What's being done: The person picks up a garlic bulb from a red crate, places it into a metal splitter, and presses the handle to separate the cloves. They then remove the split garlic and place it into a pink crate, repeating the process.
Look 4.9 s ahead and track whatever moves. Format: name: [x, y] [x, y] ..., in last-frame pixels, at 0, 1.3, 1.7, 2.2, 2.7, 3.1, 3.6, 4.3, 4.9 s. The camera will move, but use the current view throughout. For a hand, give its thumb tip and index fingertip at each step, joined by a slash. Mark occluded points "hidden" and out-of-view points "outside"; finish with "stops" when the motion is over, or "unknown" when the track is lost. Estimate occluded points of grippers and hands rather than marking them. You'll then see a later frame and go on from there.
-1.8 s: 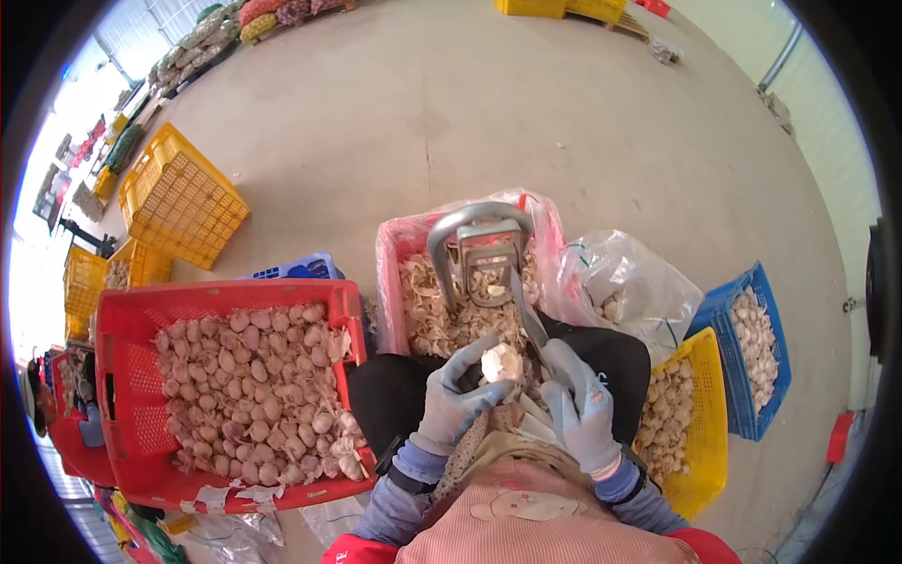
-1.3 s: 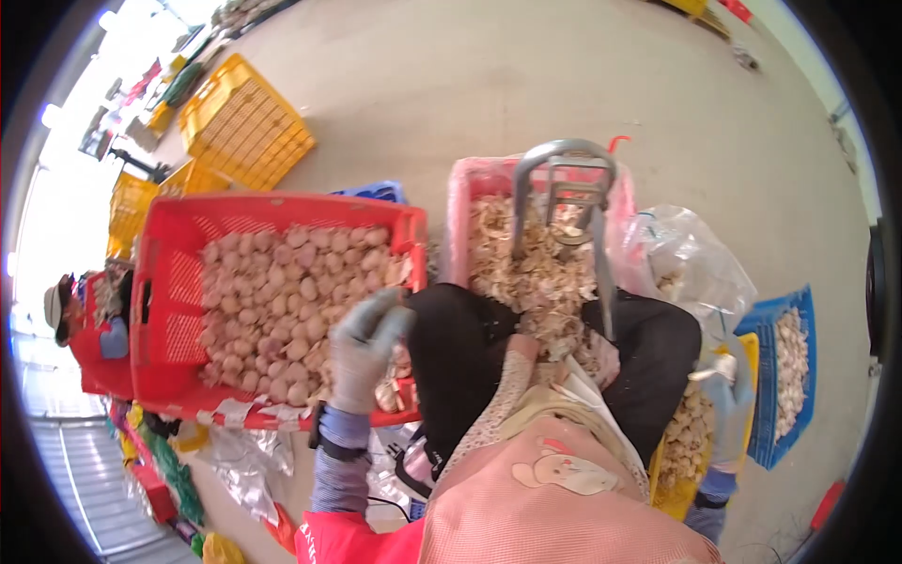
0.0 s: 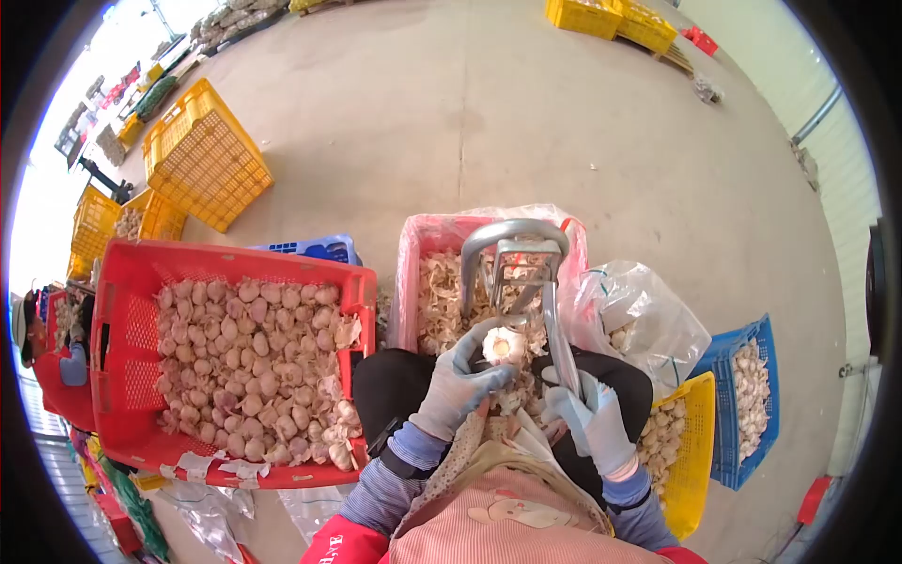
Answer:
metal cutter lever handle: [560, 348] [550, 345] [550, 345] [564, 353] [546, 338] [550, 334] [555, 330] [549, 337] [555, 353]
garlic bulb: [505, 347] [545, 391] [507, 417] [503, 355] [529, 376] hidden hidden hidden hidden
garlic bulb: hidden hidden hidden hidden hidden hidden hidden [322, 408] [361, 402]
left hand: [514, 370]/[500, 325] [534, 404]/[534, 422] [521, 441]/[511, 386] [513, 355]/[510, 344] [544, 389]/[532, 354] [573, 369]/[573, 324] [304, 420]/[298, 402] [329, 427]/[309, 397] [375, 423]/[352, 382]
right hand: [553, 393]/[550, 382] [542, 405]/[548, 374] [533, 407]/[523, 399] [560, 402]/[554, 394] [535, 370]/[548, 356] [537, 367]/[547, 359] [538, 360]/[548, 358] [531, 362]/[554, 353] [517, 431]/[536, 383]

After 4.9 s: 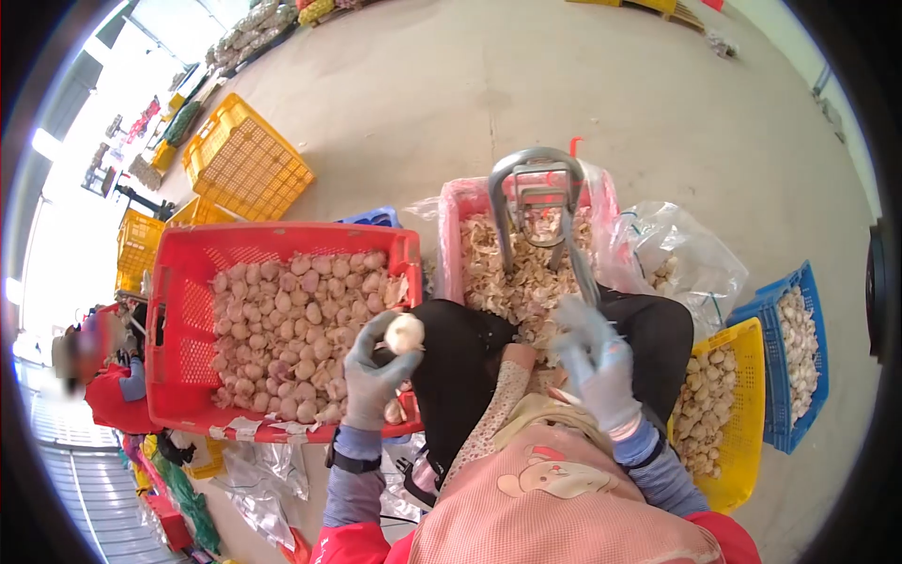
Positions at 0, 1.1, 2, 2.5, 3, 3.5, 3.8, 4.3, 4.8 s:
metal cutter lever handle: [582, 271] [582, 271] [584, 272] [588, 267] [580, 266] [589, 256] [595, 256] [582, 270] [582, 270]
garlic bulb: [404, 334] [531, 340] [538, 277] [542, 267] [539, 269] [564, 337] [672, 284] hidden hidden
left hand: [417, 353]/[396, 317] [506, 324]/[527, 318] [540, 291]/[533, 260] [548, 277]/[540, 258] [540, 277]/[536, 260] [545, 342]/[564, 300] [673, 299]/[661, 263] [320, 330]/[317, 320] [351, 359]/[350, 353]
right hand: [553, 351]/[568, 302] [560, 336]/[557, 318] [578, 315]/[590, 306] [581, 318]/[586, 315] [576, 305]/[587, 289] [590, 311]/[586, 303] [601, 335]/[604, 327] [582, 309]/[597, 279] [579, 306]/[595, 288]

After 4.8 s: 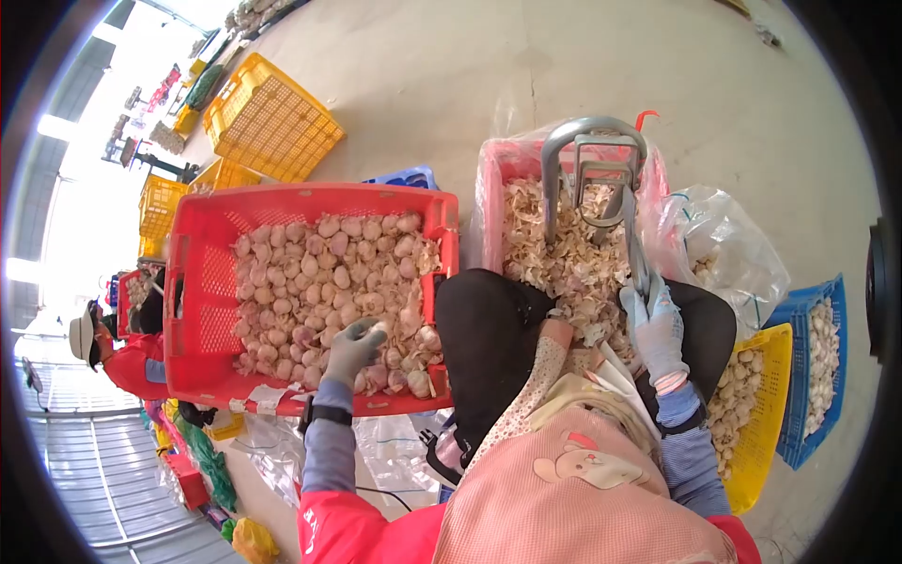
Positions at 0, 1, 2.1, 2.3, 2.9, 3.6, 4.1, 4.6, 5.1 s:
garlic bulb: [376, 331] [601, 248] [625, 328] [659, 324] hidden hidden hidden hidden hidden
garlic bulb: hidden hidden hidden hidden hidden [496, 280] [591, 248] [597, 248] [596, 243]
left hand: [380, 330]/[379, 322] [580, 247]/[606, 239] [625, 360]/[617, 358] [610, 422]/[607, 421] [313, 322]/[306, 316] [475, 285]/[499, 241] [599, 268]/[580, 230] [603, 263]/[587, 234] [605, 255]/[590, 231]
right hand: [628, 293]/[645, 274] [644, 322]/[640, 311] [649, 311]/[624, 313] [691, 298]/[641, 309] [749, 264]/[744, 248] [639, 294]/[633, 288] [642, 302]/[638, 294] [639, 301]/[638, 294] [622, 290]/[639, 273]

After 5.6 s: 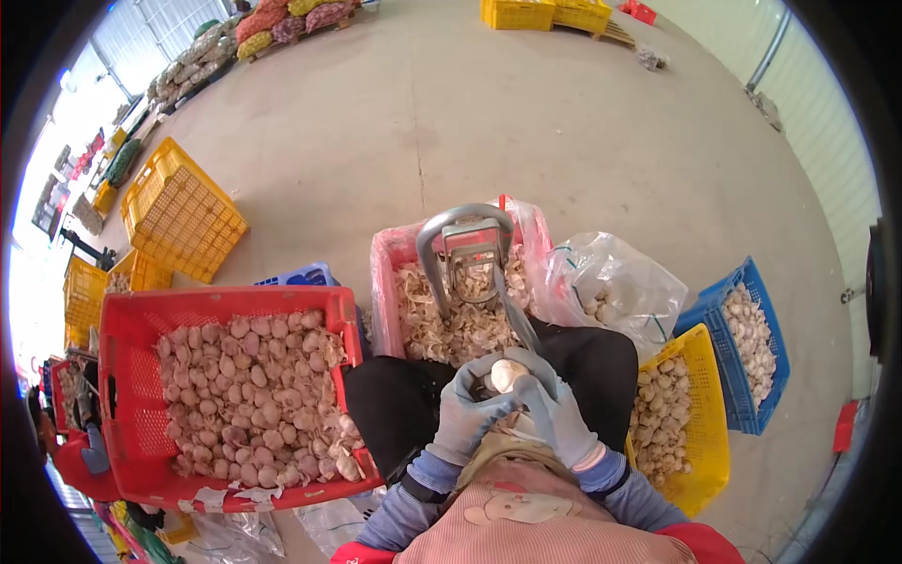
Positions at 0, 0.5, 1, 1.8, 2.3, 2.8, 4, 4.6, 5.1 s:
garlic bulb: [509, 375] [583, 352] hidden hidden hidden hidden hidden hidden hidden
garlic bulb: hidden hidden hidden hidden [455, 386] [465, 390] [476, 360] [559, 376] hidden
left hand: [518, 399]/[500, 360] [529, 416]/[527, 394] [257, 393]/[254, 382] [305, 420]/[290, 410] [438, 383]/[454, 367] [471, 395]/[465, 365] [467, 380]/[465, 330] [397, 384]/[393, 360] [354, 430]/[337, 410]
right hand: [518, 381]/[513, 359] [611, 328]/[565, 350] [654, 297]/[654, 283] [569, 358]/[556, 347] [468, 397]/[472, 374] [528, 343]/[518, 354] [522, 361]/[531, 324] [554, 397]/[552, 368] [628, 367]/[628, 342]

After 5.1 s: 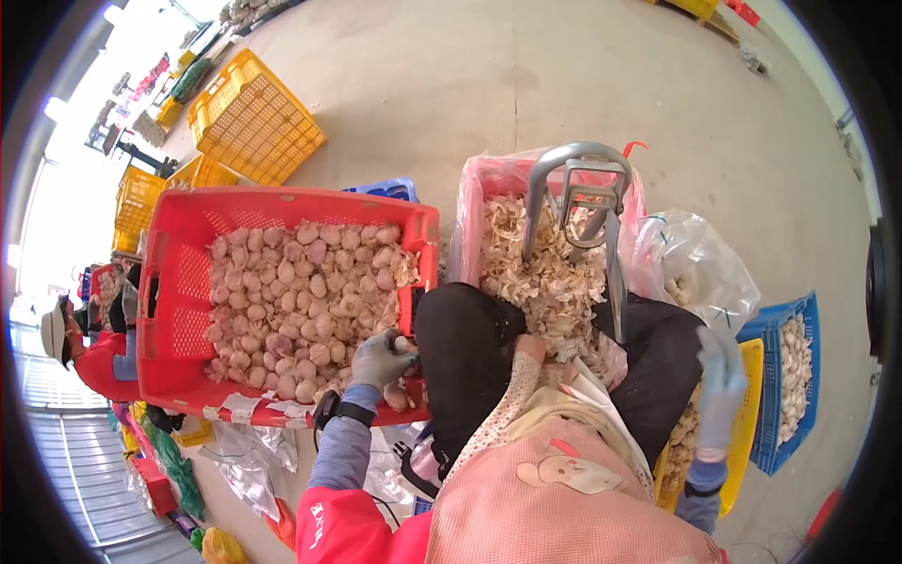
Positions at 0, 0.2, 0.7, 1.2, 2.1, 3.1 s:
metal cutter lever handle: [616, 282] [616, 282] [631, 269] [630, 279] [619, 277] [619, 277]
garlic bulb: [402, 344] [390, 334] [563, 279] [578, 268] [594, 327] [549, 335]
left hand: [412, 357]/[397, 333] [402, 353]/[389, 320] [573, 305]/[553, 259] [586, 283]/[567, 256] [555, 326]/[559, 324] [558, 356]/[541, 311]
right hand: [706, 355]/[712, 329] [618, 312]/[638, 277] [622, 322]/[614, 318] [622, 325]/[623, 316] [605, 338]/[595, 337] [586, 348]/[581, 331]

